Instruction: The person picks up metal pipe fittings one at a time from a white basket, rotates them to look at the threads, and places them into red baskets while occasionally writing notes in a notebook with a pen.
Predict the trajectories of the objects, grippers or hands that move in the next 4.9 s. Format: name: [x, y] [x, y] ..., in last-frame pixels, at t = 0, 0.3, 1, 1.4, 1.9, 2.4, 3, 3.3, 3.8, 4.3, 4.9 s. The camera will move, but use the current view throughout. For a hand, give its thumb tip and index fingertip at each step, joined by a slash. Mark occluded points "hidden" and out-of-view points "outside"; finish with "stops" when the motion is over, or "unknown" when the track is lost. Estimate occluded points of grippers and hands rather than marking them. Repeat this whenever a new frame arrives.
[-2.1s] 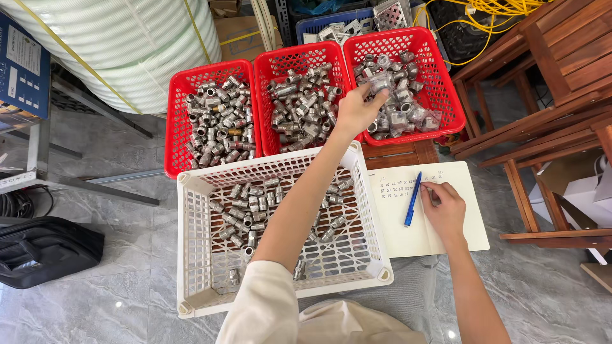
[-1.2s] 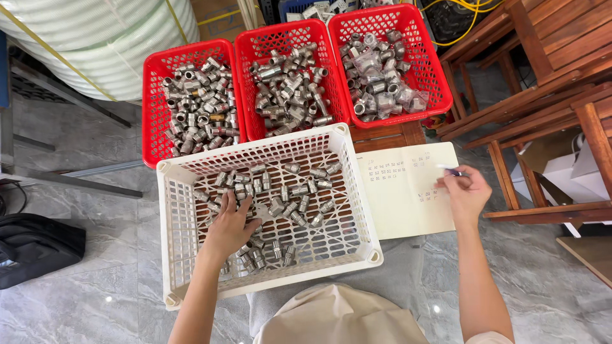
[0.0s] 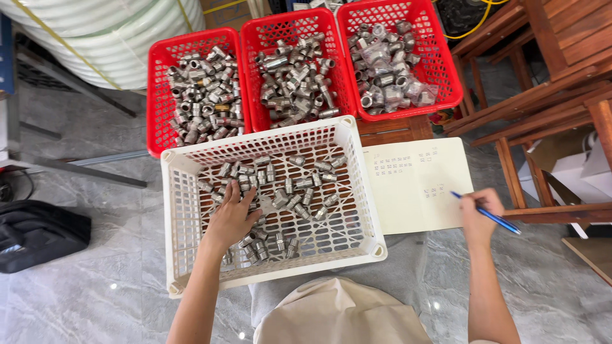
blue pen: [486, 213] [462, 180] [449, 174] [448, 173] [446, 173] [414, 178] stops
silver threaded pipe fitting: [296, 160] [296, 160] [303, 157] [300, 161] [278, 155] [267, 164] [230, 150] [197, 125] hidden hidden hidden
left hand: [262, 210]/[256, 188] [285, 186]/[279, 182] [302, 165]/[308, 148] [304, 172]/[296, 148] [268, 158]/[278, 163] [275, 175]/[263, 158] [239, 164]/[228, 145] [210, 124]/[207, 125] [315, 150]/[320, 144] [319, 173]/[323, 163] [311, 184]/[314, 163]
right hand: [463, 194]/[463, 196] [443, 163]/[445, 157] [431, 159]/[433, 154] [428, 160]/[431, 154] [426, 158]/[430, 152] [432, 167]/[418, 151] [435, 161]/[432, 154] stops

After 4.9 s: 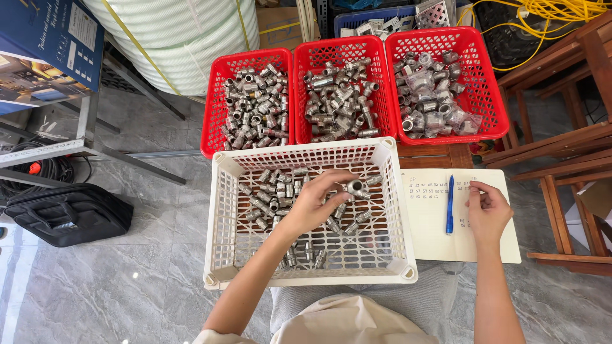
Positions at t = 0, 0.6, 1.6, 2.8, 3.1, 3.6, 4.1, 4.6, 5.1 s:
silver threaded pipe fitting: [356, 187] [325, 166] [264, 118] hidden hidden hidden hidden hidden hidden
silver threaded pipe fitting: [374, 180] [374, 180] [374, 180] [377, 179] [369, 169] [302, 167] [295, 160] [285, 151] [288, 157]
left hand: [349, 196]/[355, 176] [318, 173]/[324, 152] [273, 121]/[264, 116] [377, 190]/[372, 173] [366, 175]/[372, 161] [304, 172]/[305, 158] [288, 167]/[298, 146] [280, 158]/[285, 144] [282, 161]/[292, 145]

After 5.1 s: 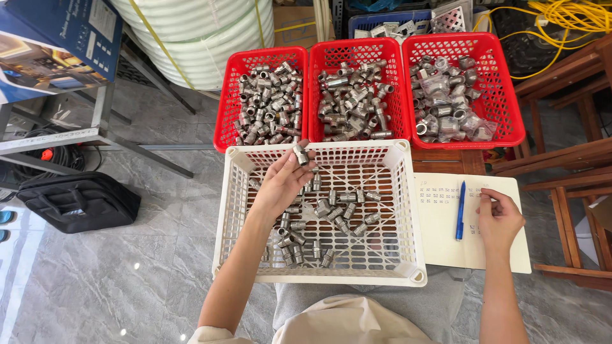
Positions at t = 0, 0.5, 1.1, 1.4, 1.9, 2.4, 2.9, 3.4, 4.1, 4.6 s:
silver threaded pipe fitting: [301, 155] [273, 138] hidden hidden hidden hidden hidden hidden hidden hidden
silver threaded pipe fitting: [373, 196] [373, 196] [373, 196] [373, 196] [374, 198] [356, 177] [314, 175] [309, 169] [250, 111] hidden
left hand: [295, 159]/[306, 143] [277, 142]/[278, 133] [224, 105]/[223, 97] [251, 117]/[256, 108] [374, 205]/[374, 190] [353, 180]/[359, 168] [319, 179]/[315, 167] [303, 179]/[311, 155] [260, 116]/[246, 99] [299, 206]/[282, 176]
right hand: [482, 196]/[478, 190] [482, 196]/[478, 191] [483, 199]/[478, 192] [482, 197]/[478, 192] [483, 198]/[477, 192] [483, 198]/[478, 192] [482, 198]/[477, 192] [481, 195]/[476, 191] [480, 197]/[476, 191] [463, 200]/[465, 183]

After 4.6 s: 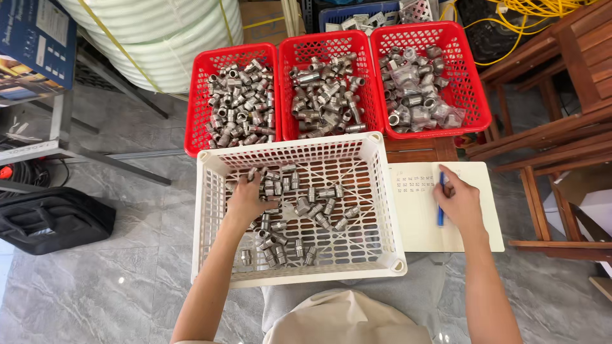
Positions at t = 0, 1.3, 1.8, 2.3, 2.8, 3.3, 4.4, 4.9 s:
blue pen: [441, 198] [459, 200] [464, 203] [461, 204] [442, 195] [433, 197] stops
silver threaded pipe fitting: hidden hidden hidden hidden hidden hidden [257, 162] [254, 192]
left hand: [278, 205]/[259, 176] [277, 207]/[259, 176] [276, 207]/[259, 175] [277, 208]/[259, 176] [276, 203]/[259, 177] [274, 183]/[260, 168] [250, 171]/[257, 150] [248, 205]/[252, 180]
right hand: [437, 185]/[438, 169] [433, 188]/[436, 192] [438, 189]/[440, 193] [438, 190]/[440, 196] [440, 181]/[434, 173] [445, 180]/[438, 170] stops

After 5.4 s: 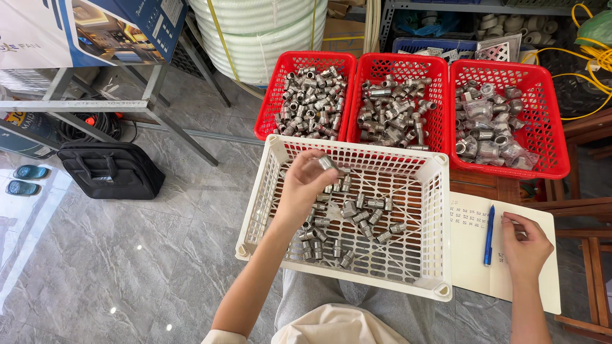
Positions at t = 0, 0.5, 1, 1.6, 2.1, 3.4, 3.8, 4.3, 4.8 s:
silver threaded pipe fitting: [327, 164] [319, 148] [290, 114] hidden hidden hidden hidden hidden hidden
silver threaded pipe fitting: hidden hidden [307, 168] [307, 169] [317, 160] [315, 160] [307, 123] hidden hidden
left hand: [333, 173]/[326, 156] [323, 158]/[320, 139] [297, 114]/[297, 107] [308, 174]/[299, 174] [319, 165]/[316, 155] [307, 164]/[313, 159] [311, 129]/[308, 121] [333, 156]/[339, 155] [334, 184]/[345, 170]

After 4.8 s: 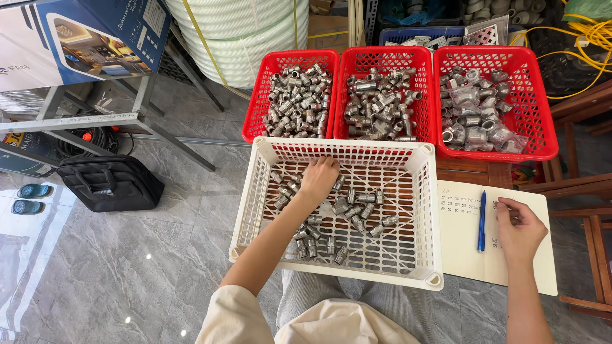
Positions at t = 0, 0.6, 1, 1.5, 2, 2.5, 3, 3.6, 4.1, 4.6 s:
silver threaded pipe fitting: [331, 166] [331, 170] [323, 182] [321, 179] [306, 173] [255, 104] hidden hidden hidden hidden
silver threaded pipe fitting: hidden hidden hidden hidden hidden [307, 170] [307, 169] [313, 160] [321, 179] [312, 170]
left hand: [326, 180]/[335, 166] [332, 176]/[333, 161] [326, 187]/[326, 176] [313, 178]/[320, 175] [295, 166]/[306, 173] [259, 100]/[255, 100] [306, 171]/[304, 171] [317, 166]/[312, 155] [321, 185]/[323, 172] [303, 173]/[317, 163]

